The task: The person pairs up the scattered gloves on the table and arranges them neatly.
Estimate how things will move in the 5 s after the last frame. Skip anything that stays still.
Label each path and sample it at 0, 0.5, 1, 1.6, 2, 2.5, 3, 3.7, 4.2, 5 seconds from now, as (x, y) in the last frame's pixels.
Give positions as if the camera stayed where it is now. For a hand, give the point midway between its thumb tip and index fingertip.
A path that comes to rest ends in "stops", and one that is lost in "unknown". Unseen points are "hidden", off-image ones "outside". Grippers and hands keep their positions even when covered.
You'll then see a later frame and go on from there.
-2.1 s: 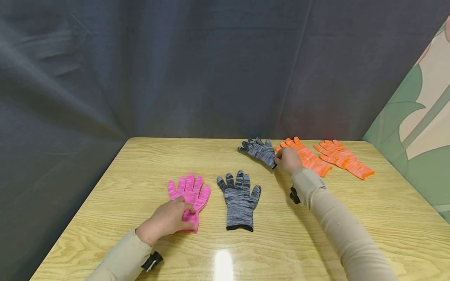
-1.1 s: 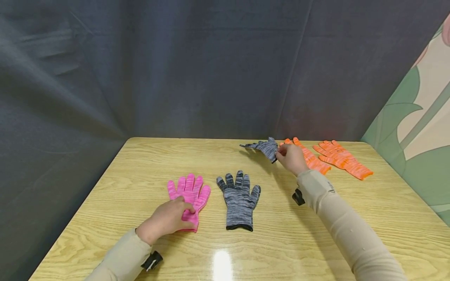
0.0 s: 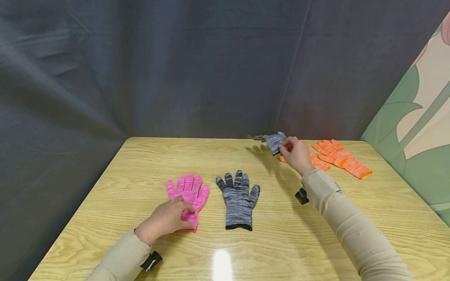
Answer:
gray knit glove: (274, 142) (275, 141) (276, 139) (277, 142) (277, 143) (277, 144) (276, 145) (270, 147) (267, 150) (262, 155)
right hand: (286, 148) (288, 147) (288, 145) (289, 149) (289, 150) (289, 150) (289, 151) (284, 154) (280, 157) (276, 162)

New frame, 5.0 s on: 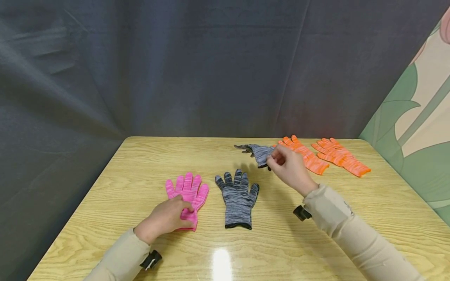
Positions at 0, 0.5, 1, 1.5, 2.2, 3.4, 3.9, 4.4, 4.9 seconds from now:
gray knit glove: (261, 154) (257, 158) (252, 162) (247, 165) (244, 168) (238, 182) (238, 188) (237, 193) (238, 196)
left hand: (198, 221) (198, 221) (198, 222) (198, 221) (198, 221) (199, 221) (211, 216) (234, 239) (233, 241)
right hand: (275, 161) (271, 164) (266, 169) (262, 171) (259, 175) (252, 193) (251, 202) (248, 208) (247, 215)

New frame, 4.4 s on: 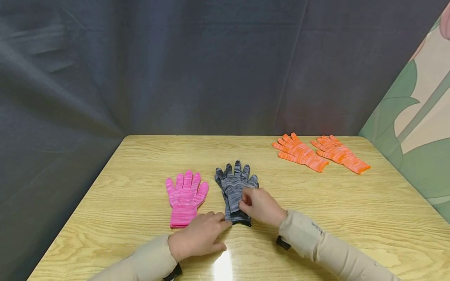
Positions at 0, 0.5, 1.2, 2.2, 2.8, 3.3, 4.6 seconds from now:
left hand: (234, 236) (233, 239) (238, 233) (243, 228) (245, 219) (252, 222) (257, 221)
right hand: (248, 205) (247, 212) (251, 221) (256, 204) (262, 183) stops

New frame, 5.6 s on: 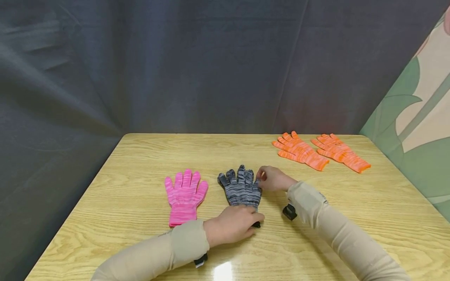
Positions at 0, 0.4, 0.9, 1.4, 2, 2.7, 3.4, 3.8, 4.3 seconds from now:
right hand: (263, 181) (257, 174) (254, 173) (254, 169) (246, 171) (244, 166) (235, 172) (229, 171) (226, 177)

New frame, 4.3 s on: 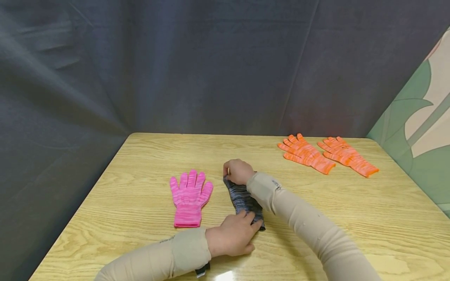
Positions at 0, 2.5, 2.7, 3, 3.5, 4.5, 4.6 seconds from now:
orange knit glove: (308, 154) (308, 154) (308, 154) (309, 154) (311, 152) (316, 143) hidden

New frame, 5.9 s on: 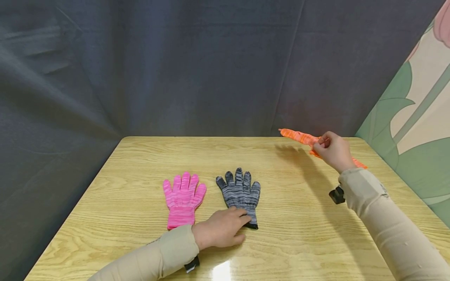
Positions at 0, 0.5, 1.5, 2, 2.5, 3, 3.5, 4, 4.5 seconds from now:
orange knit glove: (304, 138) (303, 139) (300, 141) (300, 142) (300, 145) (299, 150) (295, 155) (292, 164) (290, 171)
right hand: (323, 146) (321, 146) (319, 149) (319, 149) (318, 153) (317, 158) (314, 163) (310, 171) (308, 177)

